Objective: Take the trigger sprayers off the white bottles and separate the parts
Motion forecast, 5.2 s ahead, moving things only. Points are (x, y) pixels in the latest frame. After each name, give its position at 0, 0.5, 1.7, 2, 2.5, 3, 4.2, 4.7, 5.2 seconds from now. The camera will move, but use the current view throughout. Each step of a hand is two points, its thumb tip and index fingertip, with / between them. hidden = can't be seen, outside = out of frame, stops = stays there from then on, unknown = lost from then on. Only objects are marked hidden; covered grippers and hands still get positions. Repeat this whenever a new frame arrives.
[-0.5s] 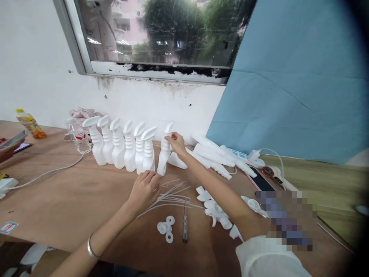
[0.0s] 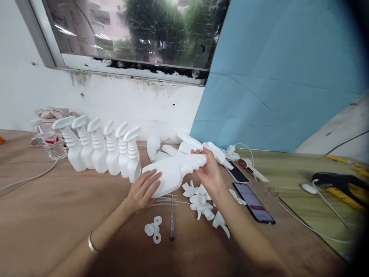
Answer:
screwdriver with clear handle: (172, 222) (172, 222) (172, 222) (172, 222) (172, 222) hidden (196, 238) (178, 225) (176, 208)
white plastic bottle: (168, 174) (149, 212) (167, 154) (167, 156) (171, 145) stops
white trigger sprayer: (212, 152) (231, 148) (179, 156) (175, 149) (177, 166) (121, 226) (142, 213) (150, 210) (148, 211)
thin translucent dip tube: hidden (205, 165) hidden hidden hidden (145, 219) hidden hidden hidden
white ring gasket: hidden hidden hidden hidden hidden hidden (143, 217) (153, 214) (150, 214)
left hand: (160, 195)/(163, 185) (144, 205)/(151, 212) (170, 142)/(172, 137) (171, 141)/(169, 137) (177, 152)/(177, 149) (119, 230)/(122, 214) (151, 230)/(144, 214) (158, 220)/(151, 211) (156, 220)/(148, 211)
right hand: (202, 147)/(203, 150) (225, 149)/(225, 156) (189, 162)/(183, 160) (179, 156)/(179, 151) (181, 171)/(181, 163) (155, 215)/(158, 219) (199, 242)/(196, 241) (178, 225)/(180, 230) (174, 205)/(182, 207)

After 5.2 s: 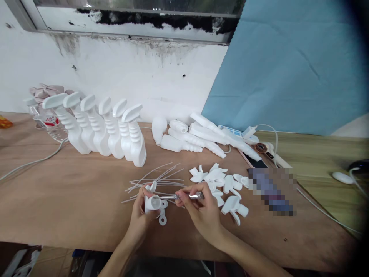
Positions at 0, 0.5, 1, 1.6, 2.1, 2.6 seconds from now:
screwdriver with clear handle: (183, 197) (180, 193) (181, 202) (199, 208) stops
white trigger sprayer: (152, 201) (153, 201) (145, 191) (204, 163) (203, 166) (205, 159)
left hand: (161, 209)/(153, 200) (154, 217)/(154, 200) (139, 201)/(151, 193) (206, 171)/(207, 164) (202, 172)/(205, 164) (153, 157)/(150, 149)
right hand: (182, 196)/(191, 199) (182, 188)/(192, 192) (179, 198)/(185, 199) (205, 204)/(209, 205) (205, 207)/(211, 209) (203, 210)/(202, 210)

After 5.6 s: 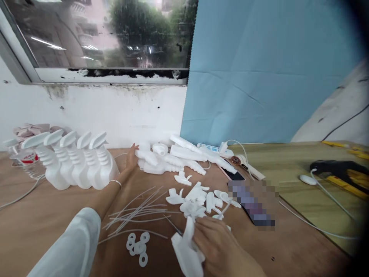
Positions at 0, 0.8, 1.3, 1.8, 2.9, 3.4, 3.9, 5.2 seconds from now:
screwdriver with clear handle: (176, 229) (176, 229) (176, 229) hidden (151, 248) (155, 235) (151, 233) (176, 236)
white trigger sprayer: (187, 250) (138, 241) (76, 267) outside (130, 241) (126, 248) (123, 245) hidden
thin translucent dip tube: hidden (191, 233) (130, 253) (115, 232) hidden hidden hidden hidden
white ring gasket: hidden hidden hidden hidden (134, 231) (129, 238) (124, 248) hidden
right hand: (203, 238)/(190, 243) (150, 246)/(142, 238) (102, 276)/outside (119, 220)/(114, 208) (159, 252)/(150, 246) (157, 233)/(156, 236) (152, 234)/(151, 236) (184, 242)/(178, 238)

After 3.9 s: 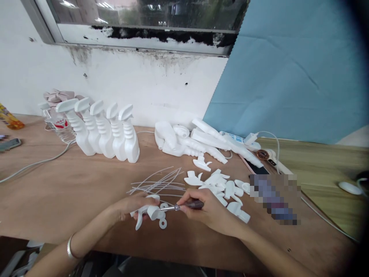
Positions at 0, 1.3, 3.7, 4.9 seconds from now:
screwdriver with clear handle: (182, 207) (196, 213) stops
white trigger sprayer: (149, 211) hidden (199, 171) (199, 171)
white plastic bottle: (131, 143) (131, 143) (136, 196) (156, 143)
white trigger sprayer: (126, 112) (126, 112) (344, 210) (227, 193)
right hand: (182, 208)/(180, 210) (204, 220)/(198, 215) (331, 194)/(319, 207) (234, 185)/(229, 190)

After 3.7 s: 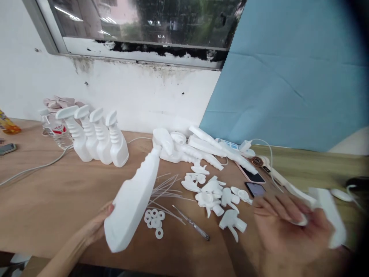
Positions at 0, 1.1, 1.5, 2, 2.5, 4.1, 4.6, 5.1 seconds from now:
screwdriver with clear handle: (193, 225) (193, 225) (193, 225) (193, 225) (193, 225) (182, 215) (183, 199) (183, 200)
white plastic bottle: (133, 204) (153, 149) (191, 131) (188, 130) stops
white trigger sprayer: (326, 215) (224, 200) (201, 201) (184, 200) hidden (165, 188) (161, 184) (159, 187)
left hand: (113, 204)/(125, 208) (153, 163)/(145, 157) (185, 133)/(189, 126) (185, 135)/(187, 125) unknown
right hand: (315, 201)/(306, 213) (229, 192)/(224, 198) (199, 206)/(194, 199) (187, 205)/(190, 207) (176, 234)/(180, 223) (180, 212)/(178, 216) (184, 198)/(185, 202) (185, 199)/(187, 203)

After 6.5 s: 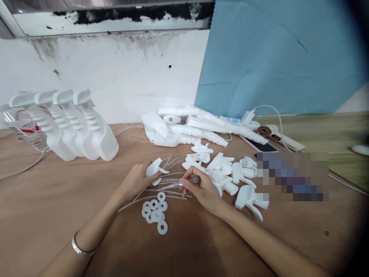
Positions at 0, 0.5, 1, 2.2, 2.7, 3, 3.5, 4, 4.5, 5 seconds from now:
screwdriver with clear handle: (180, 184) (181, 182) (177, 182) (174, 197) stops
white trigger sprayer: (156, 169) (169, 158) hidden hidden hidden hidden hidden hidden hidden hidden
white plastic bottle: (104, 138) (104, 138) (104, 138) (160, 166) (156, 178) (147, 164) (138, 148) (151, 150) (139, 152) (139, 152)
white trigger sprayer: (82, 98) (82, 98) (82, 98) (225, 166) (233, 162) (323, 142) (332, 162) (212, 195) (163, 225) (117, 245)
thin translucent dip tube: hidden hidden hidden hidden hidden (238, 142) (251, 142) (231, 132) hidden hidden
left hand: (161, 172)/(158, 168) (175, 156)/(167, 157) (149, 147)/(144, 140) (138, 172)/(147, 170) unknown
right hand: (181, 178)/(186, 181) (179, 180)/(176, 180) (180, 182)/(176, 180) (210, 167)/(203, 168) (211, 165)/(211, 168) (271, 153)/(264, 147) (271, 150)/(274, 144) (217, 175)/(218, 168) (185, 207)/(163, 195) (157, 245)/(146, 237)

